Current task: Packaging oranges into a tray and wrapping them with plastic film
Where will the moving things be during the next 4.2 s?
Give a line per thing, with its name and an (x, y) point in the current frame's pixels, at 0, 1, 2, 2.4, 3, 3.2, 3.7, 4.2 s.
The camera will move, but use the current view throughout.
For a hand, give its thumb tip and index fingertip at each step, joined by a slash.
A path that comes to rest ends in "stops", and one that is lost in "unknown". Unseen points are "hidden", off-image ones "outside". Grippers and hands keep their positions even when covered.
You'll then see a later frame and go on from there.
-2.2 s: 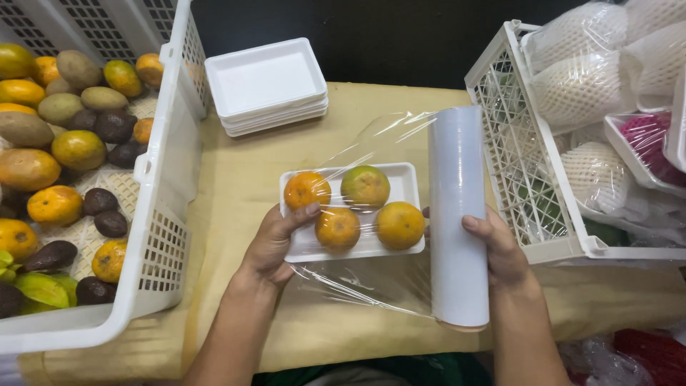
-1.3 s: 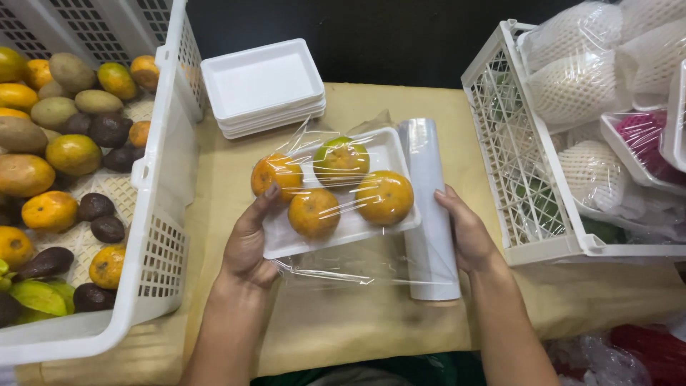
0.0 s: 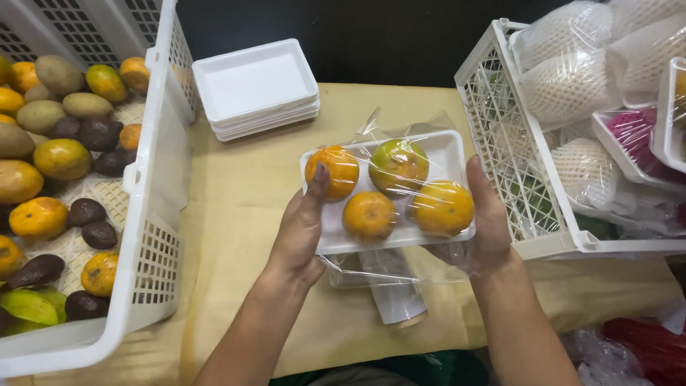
white foam tray of four oranges: (387, 192) (393, 173) (410, 215) (402, 225) stops
roll of plastic film: (381, 247) (355, 255) (271, 241) (281, 242) (297, 245) (302, 246) (307, 242) (302, 247)
left hand: (326, 157)/(356, 164) (316, 204)/(318, 200) (276, 195)/(277, 191) (301, 200)/(288, 197) (314, 189)/(297, 177) (319, 177)/(312, 172) (329, 169)/(312, 159) (323, 175)/(321, 155)
right hand: (475, 153)/(405, 150) (498, 136)/(426, 115) (463, 197)/(430, 194) (454, 216)/(441, 206) (356, 173)/(351, 156) (344, 174)/(338, 169) (340, 174)/(336, 174) (344, 169)/(338, 174)

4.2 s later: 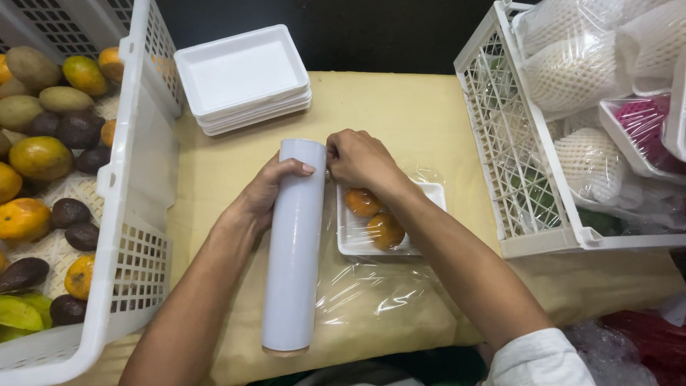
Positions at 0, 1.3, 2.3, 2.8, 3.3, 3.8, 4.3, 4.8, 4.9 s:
roll of plastic film: (295, 246) (291, 242) (286, 265) (332, 247) (374, 231) (411, 216) (486, 188) (484, 191) (491, 195)
left hand: (314, 170)/(313, 149) (296, 173)/(304, 153) (271, 213)/(264, 153) unknown
right hand: (337, 163)/(331, 168) (321, 166)/(321, 165) (327, 193)/(322, 169) (324, 196)/(316, 170) (304, 223)/(288, 192) (470, 290)/(424, 240) (474, 219)/(519, 192) (473, 226)/(495, 204) (459, 237)/(476, 222)

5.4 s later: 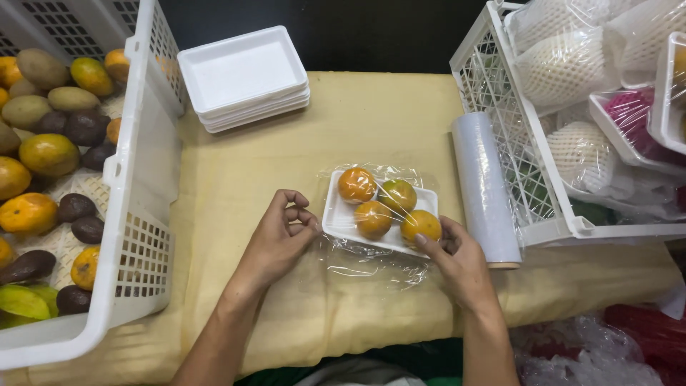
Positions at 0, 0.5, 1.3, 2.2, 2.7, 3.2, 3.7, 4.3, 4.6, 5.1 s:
white foam tray of four oranges: (382, 212) (390, 202) (364, 166) (321, 112) (337, 153) (333, 149) (329, 145) stops
left hand: (314, 228)/(307, 204) (304, 202)/(289, 177) (347, 256)/(351, 230) (293, 163)/(306, 141) (308, 197)/(318, 180) (305, 192)/(315, 176) (304, 193)/(313, 174) (311, 192)/(318, 177) stops
right hand: (413, 237)/(434, 218) (422, 238)/(423, 200) (348, 230)/(377, 193) (380, 192)/(385, 172) (398, 129)/(392, 140) (401, 129)/(397, 139) (395, 135)/(391, 141) (427, 126)/(422, 132) (435, 127)/(421, 108) (430, 136)/(417, 110)

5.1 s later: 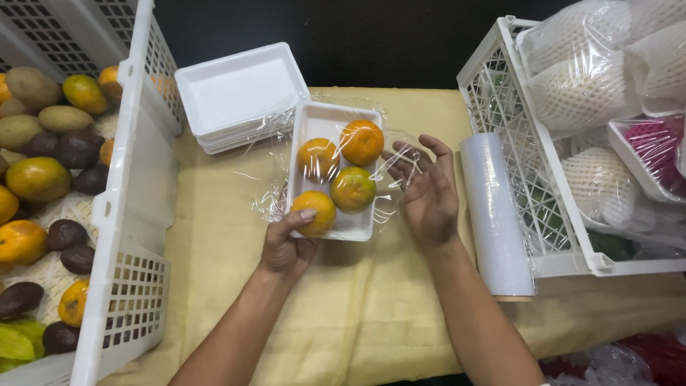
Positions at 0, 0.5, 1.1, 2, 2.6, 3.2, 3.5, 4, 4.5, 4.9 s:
white foam tray of four oranges: (334, 170) (322, 166) (324, 166) (330, 168) (355, 187) (364, 193) (359, 194) (348, 189) (321, 156) (290, 167)
left hand: (311, 218)/(319, 200) (307, 213)/(312, 193) (309, 217)/(311, 196) (310, 221)/(321, 202) (327, 240)/(337, 224) (344, 239)/(353, 230) (330, 226)/(342, 212) (256, 171)/(324, 172) (319, 215)/(318, 172) (304, 198)/(291, 173)
right hand: (440, 169)/(424, 139) (399, 169)/(402, 153) (390, 168)/(382, 179) (371, 177)/(375, 162) (420, 154)/(409, 163) (408, 162)/(398, 161) (388, 168)/(389, 160) (415, 153)/(391, 160) (388, 183)/(376, 163) (350, 215)/(347, 187)

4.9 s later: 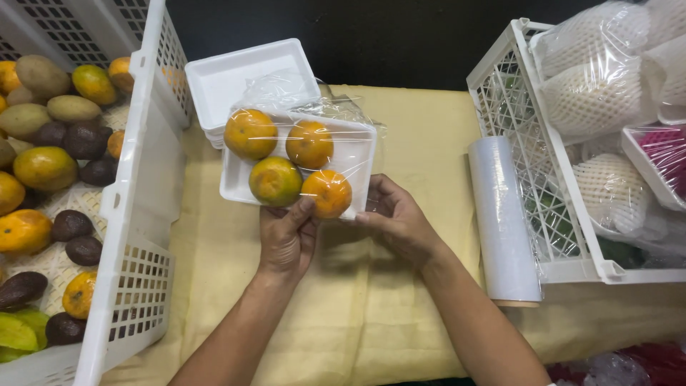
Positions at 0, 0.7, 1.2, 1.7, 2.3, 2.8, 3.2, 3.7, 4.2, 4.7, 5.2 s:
white foam tray of four oranges: (299, 164) (323, 177) (304, 170) (326, 179) (309, 185) (307, 184) (303, 183) (314, 191) (314, 193) (323, 199) (332, 210)
left hand: (313, 196)/(300, 170) (328, 205)/(312, 171) (311, 202)/(293, 169) (334, 213)/(316, 173) (298, 204)/(299, 174) (303, 196)/(299, 169) (297, 198)/(293, 168) (319, 208)/(310, 175) (320, 211)/(312, 177) (326, 215)/(318, 181) (341, 231)/(332, 193)
right hand: (358, 215)/(355, 186) (361, 202)/(363, 188) (377, 189)/(376, 183) (385, 191)/(378, 185) (406, 177)/(385, 170) (382, 189)/(386, 191) (403, 177)/(404, 185) (398, 181)/(404, 167) (413, 176)/(413, 165) (410, 170)/(419, 157) (422, 168)/(416, 149)

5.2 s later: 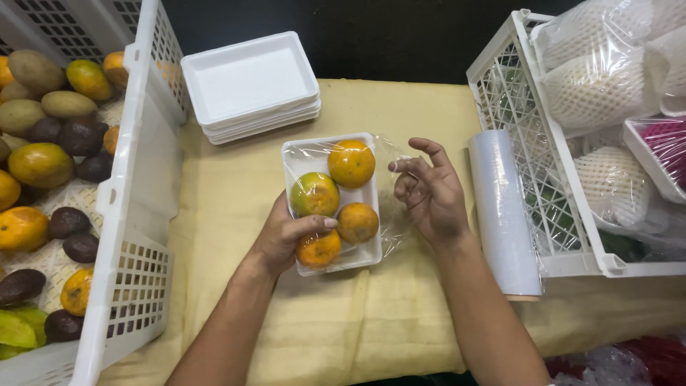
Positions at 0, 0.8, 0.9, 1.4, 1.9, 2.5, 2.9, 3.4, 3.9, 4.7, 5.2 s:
white foam tray of four oranges: (332, 204) (321, 192) (314, 185) (309, 184) (321, 194) (329, 196) (334, 200) (344, 208) (348, 222) (344, 210) (317, 189)
left hand: (341, 225)/(332, 187) (326, 208)/(321, 173) (315, 202)/(310, 168) (310, 195)/(304, 163) (295, 177)/(314, 164) (288, 201)/(322, 176) (282, 201)/(339, 182) (296, 195)/(345, 194) (305, 207)/(343, 202) (296, 169)/(342, 177) (250, 166)/(300, 152)
right hand: (423, 161)/(417, 143) (423, 172)/(415, 141) (411, 181)/(406, 141) (400, 170)/(416, 134) (407, 167)/(416, 146) (387, 171)/(391, 153) (362, 193)/(359, 178) (426, 162)/(413, 133) (399, 167)/(400, 163) (354, 198)/(343, 184) (361, 180)/(343, 168)

